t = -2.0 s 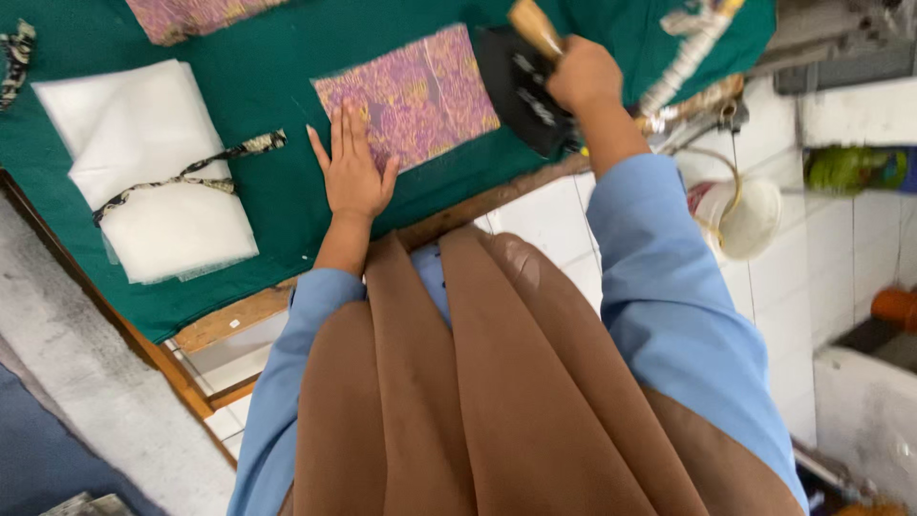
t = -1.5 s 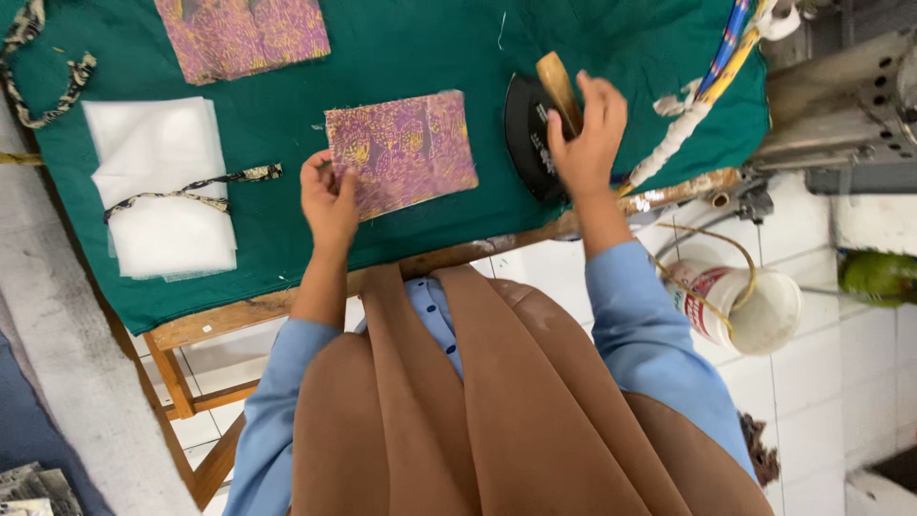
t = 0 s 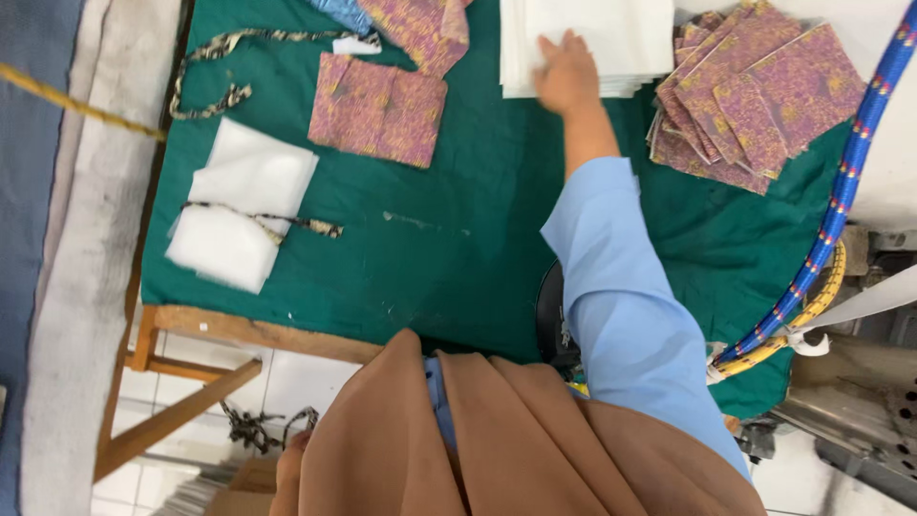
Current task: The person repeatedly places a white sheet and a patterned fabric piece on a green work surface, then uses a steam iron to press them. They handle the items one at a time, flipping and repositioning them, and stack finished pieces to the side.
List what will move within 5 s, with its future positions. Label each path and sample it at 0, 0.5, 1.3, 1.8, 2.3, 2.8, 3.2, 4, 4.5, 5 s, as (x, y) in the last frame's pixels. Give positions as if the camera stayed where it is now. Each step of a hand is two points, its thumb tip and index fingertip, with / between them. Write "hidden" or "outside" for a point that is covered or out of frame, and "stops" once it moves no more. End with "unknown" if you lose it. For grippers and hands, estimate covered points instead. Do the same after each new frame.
black steam iron with wooden handle: (555, 315) (555, 315) (555, 315) (555, 315) (555, 315) (555, 315) (555, 315) (523, 241) (549, 195) (689, 278)
white rectangular sheet: (599, 32) (461, 184) (428, 268) (428, 279) stops
pink patterned fabric piece: (377, 110) (377, 110) (407, 107) (422, 108) (410, 205) (501, 176) (520, 188) (514, 209) stops
left hand: (315, 433)/(314, 434) (351, 320)/(359, 302) (381, 127)/(382, 124) (402, 84)/(398, 83) (450, 206)/(453, 199) (471, 171)/(488, 153) (490, 250)/(500, 232) (466, 250)/(462, 222) (471, 267)/(468, 230) (473, 261)/(470, 231)
right hand: (539, 66)/(551, 35) (447, 256)/(443, 224) (439, 315)/(442, 281) (444, 311)/(444, 278) (461, 220)/(480, 169) (546, 178)/(539, 170) (586, 227)/(593, 204) (544, 241)/(551, 226) (575, 192)/(580, 184) (718, 288)/(727, 283)

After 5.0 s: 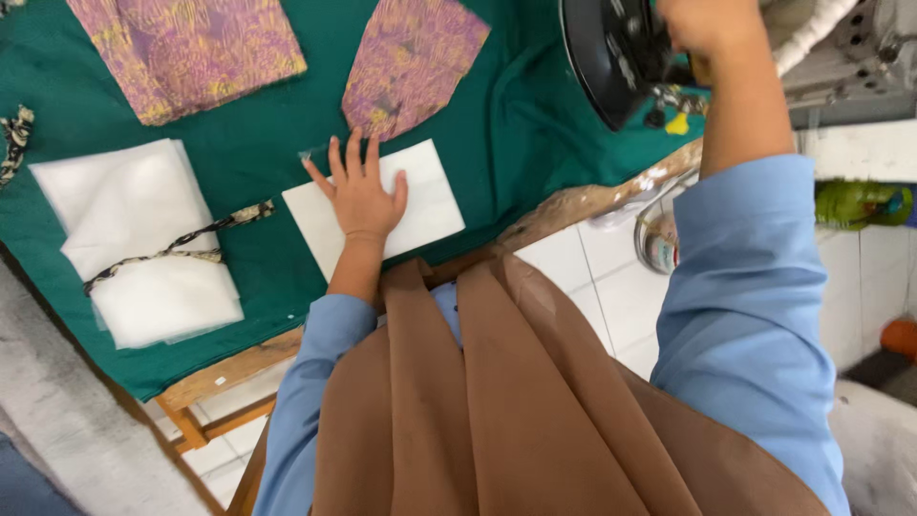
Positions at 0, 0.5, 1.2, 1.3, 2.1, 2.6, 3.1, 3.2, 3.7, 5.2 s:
black steam iron with wooden handle: (623, 50) (630, 30) (551, 40) (579, 53) (579, 53) (579, 53) (512, 74) (500, 76) (581, 10) (586, 22)
pink patterned fabric piece: (413, 60) (413, 60) (413, 60) (413, 60) (413, 60) (413, 60) (380, 119) (378, 128) (436, 156) (426, 176)
green table cloth: (330, 129) (431, 135) (501, 133) (485, 129) (435, 140) (390, 113) stops
left hand: (400, 174)/(376, 143) (555, 200)/(554, 165) (620, 222)/(631, 202) (567, 227)/(572, 205) (463, 276)/(469, 259) (428, 295)/(405, 287) (388, 186)/(380, 171) (382, 190)/(376, 183) (345, 277)/(298, 250) (377, 227)/(354, 205)
right hand: (658, 42)/(664, 31) (644, 17)/outside (566, 53)/(581, 1) (662, 54)/(680, 22) (770, 90)/(766, 96) (727, 128)/(751, 98) (534, 70)/(538, 14) (523, 60)/(521, 3) (575, 62)/(609, 15) (480, 143)/(482, 140)

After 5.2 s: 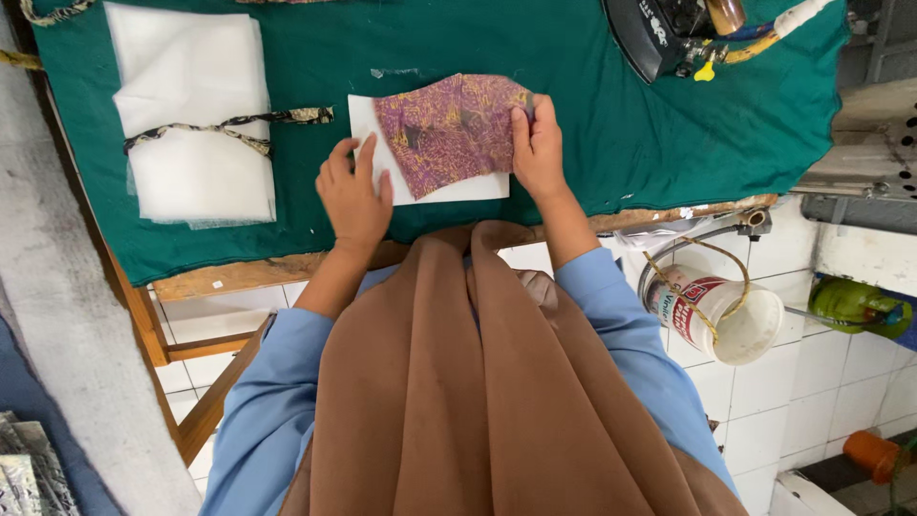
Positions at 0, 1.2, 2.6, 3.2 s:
white rectangular sheet: (408, 161) (398, 179) stops
pink patterned fabric piece: (451, 132) (403, 139) outside outside
thin translucent white sheet: (195, 118) (195, 118) (138, 143) (127, 185)
left hand: (389, 170)/(371, 138) (356, 138)/(357, 127) (200, 202)/(191, 198) (74, 179)/(87, 196)
right hand: (516, 110)/(518, 109) (475, 131)/(472, 133) (417, 204)/(399, 164) (425, 227)/(403, 186)

